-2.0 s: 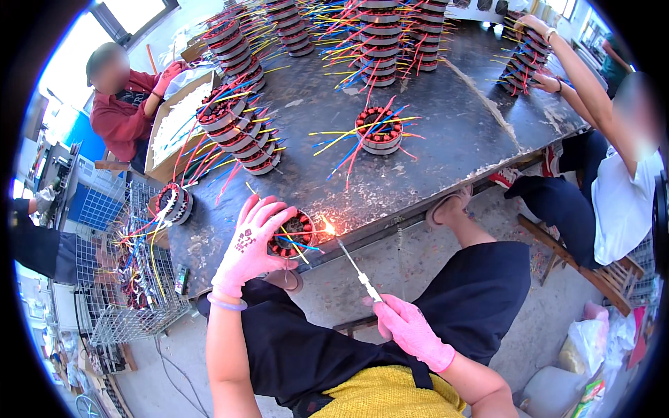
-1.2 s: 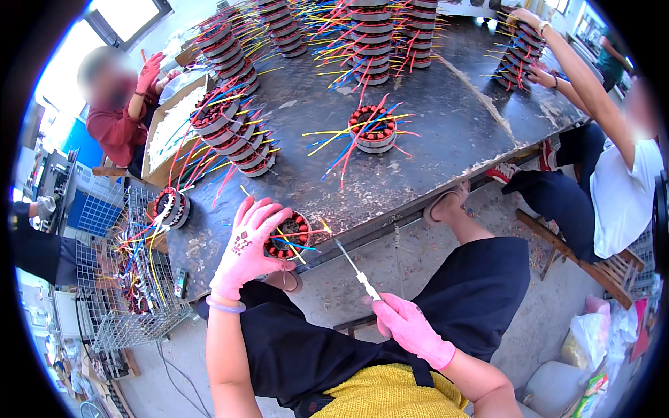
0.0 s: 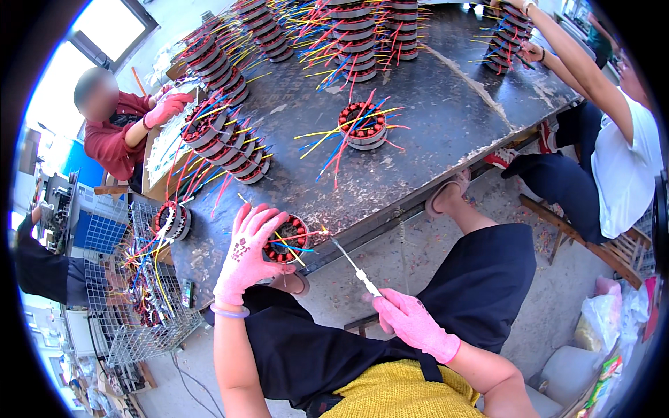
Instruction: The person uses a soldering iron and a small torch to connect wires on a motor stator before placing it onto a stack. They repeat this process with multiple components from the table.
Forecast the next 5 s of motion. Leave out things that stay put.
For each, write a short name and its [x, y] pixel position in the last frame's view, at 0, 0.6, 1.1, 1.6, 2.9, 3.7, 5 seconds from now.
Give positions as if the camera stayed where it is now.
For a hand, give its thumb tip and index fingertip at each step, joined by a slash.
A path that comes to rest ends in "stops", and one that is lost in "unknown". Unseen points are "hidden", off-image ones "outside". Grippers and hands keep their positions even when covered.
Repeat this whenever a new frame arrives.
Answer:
small gas torch with white handle: [361, 275] [362, 276] [362, 274] [362, 275] [360, 275] [407, 256] [411, 254]
motor stator with red coils and colored wires: [283, 239] [284, 239] hidden hidden [283, 239] [177, 175] [199, 117]
right hand: [377, 300]/[366, 302] [377, 301]/[367, 304] [377, 300]/[368, 303] [378, 300]/[367, 303] [374, 300]/[364, 303] [422, 283]/[404, 283] [427, 280]/[428, 301]

